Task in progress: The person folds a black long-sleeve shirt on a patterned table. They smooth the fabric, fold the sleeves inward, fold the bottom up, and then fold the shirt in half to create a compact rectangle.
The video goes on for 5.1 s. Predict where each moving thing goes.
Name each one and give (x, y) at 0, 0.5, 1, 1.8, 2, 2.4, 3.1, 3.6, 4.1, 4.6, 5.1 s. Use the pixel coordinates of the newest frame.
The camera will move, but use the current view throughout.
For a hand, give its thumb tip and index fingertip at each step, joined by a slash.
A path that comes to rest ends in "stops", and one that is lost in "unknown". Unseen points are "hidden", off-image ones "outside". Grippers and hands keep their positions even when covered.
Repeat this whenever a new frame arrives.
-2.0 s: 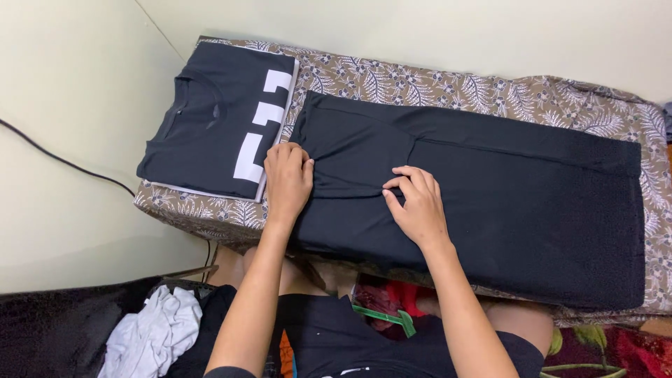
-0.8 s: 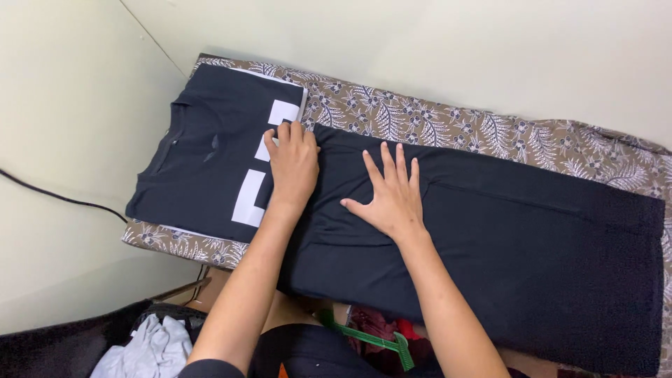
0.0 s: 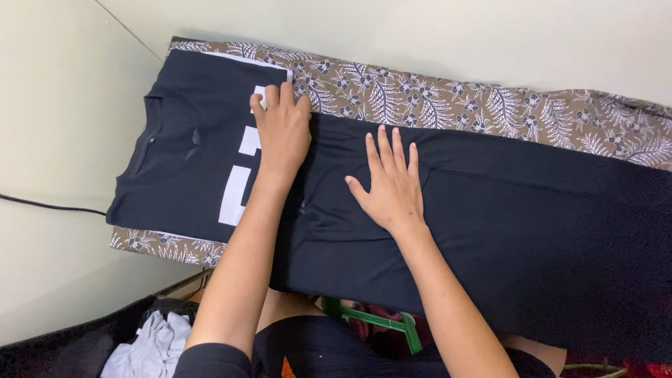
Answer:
black long-sleeve shirt: (472, 229) (476, 228) (486, 244) (478, 245) (479, 244) (478, 241) (481, 242) (493, 255) (494, 270) (496, 260) (493, 238)
left hand: (305, 119)/(301, 109) (338, 146)/(332, 119) (330, 152)/(323, 114) (367, 170)/(337, 136) (362, 162)/(327, 130) (361, 160)/(326, 129) (353, 151)/(327, 114) (344, 231)/(339, 226) (319, 259)/(317, 256) (316, 181)/(322, 177) (328, 116)/(327, 122)
right hand: (349, 179)/(370, 137) (350, 180)/(370, 135) (425, 203)/(441, 170) (387, 216)/(402, 182) (387, 216)/(402, 182) (373, 172)/(379, 141) (379, 185)/(395, 144) (416, 250)/(408, 228) (415, 246)/(412, 243) (430, 185)/(425, 168) (415, 143)/(420, 138)

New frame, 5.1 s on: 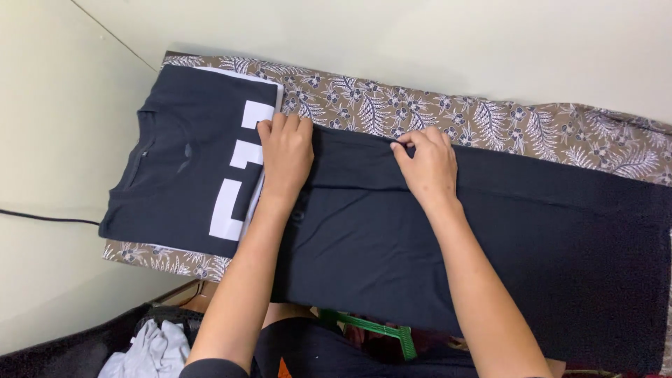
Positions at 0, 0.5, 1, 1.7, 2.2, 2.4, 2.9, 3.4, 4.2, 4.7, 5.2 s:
black long-sleeve shirt: (470, 244) (462, 246) (466, 227) (469, 224) (477, 216) (465, 214) (454, 207) (452, 217) (479, 208) (469, 199) (462, 195)
left hand: (309, 124)/(307, 130) (305, 141)/(302, 133) (291, 88)/(295, 82) (314, 87)/(314, 78) (419, 88)/(421, 74) (416, 94)/(417, 83) (410, 83)/(418, 67) (536, 114)/(535, 106) (548, 114)/(559, 99) (550, 140)/(547, 138) (492, 87)/(500, 80)
right hand: (396, 149)/(402, 144) (397, 151)/(399, 144) (429, 110)/(422, 99) (414, 109)/(413, 99) (484, 116)/(486, 105) (486, 119)/(487, 116) (482, 103)/(494, 86) (671, 188)/outside outside outside outside

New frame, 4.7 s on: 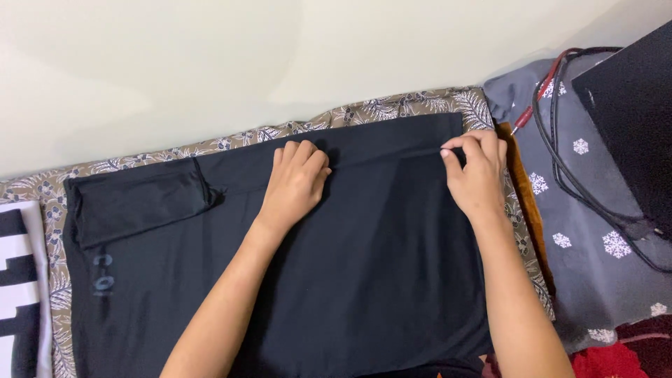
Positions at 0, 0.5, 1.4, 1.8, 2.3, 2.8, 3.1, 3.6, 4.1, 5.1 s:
black long-sleeve shirt: (289, 252) (288, 247) (291, 247) (277, 246) (279, 247) (277, 249) (274, 277) (277, 278) (272, 283) (273, 265)
left hand: (328, 170)/(322, 170) (263, 141)/(264, 133) (328, 157)/(317, 147) (350, 162)/(345, 159) (326, 161)/(315, 127) (325, 166)/(313, 129) (312, 202)/(307, 172) (218, 315)/(201, 280) (156, 344)/(132, 310) (252, 303)/(229, 273)
right hand: (443, 153)/(446, 150) (447, 120)/(453, 117) (433, 139)/(442, 135) (436, 141)/(438, 139) (379, 151)/(412, 113) (387, 154)/(421, 114) (386, 196)/(390, 162) (276, 319)/(269, 283) (275, 312)/(269, 273) (277, 305)/(279, 265)

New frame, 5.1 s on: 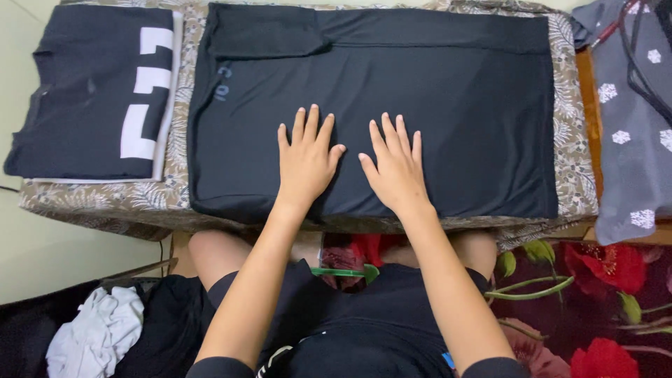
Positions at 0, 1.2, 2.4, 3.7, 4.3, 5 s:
black long-sleeve shirt: (373, 116) (414, 125) (399, 122) (379, 115) stops
left hand: (344, 147)/(331, 117) (427, 143)/(422, 110) (409, 157)/(414, 134) (365, 170)/(367, 142) (387, 133)/(383, 103) (381, 135)/(379, 107)
right hand: (362, 157)/(372, 125) (562, 214)/(564, 206) (473, 179)/(490, 149) (472, 157)/(499, 131) (466, 152)/(491, 123) (445, 101)/(462, 74)

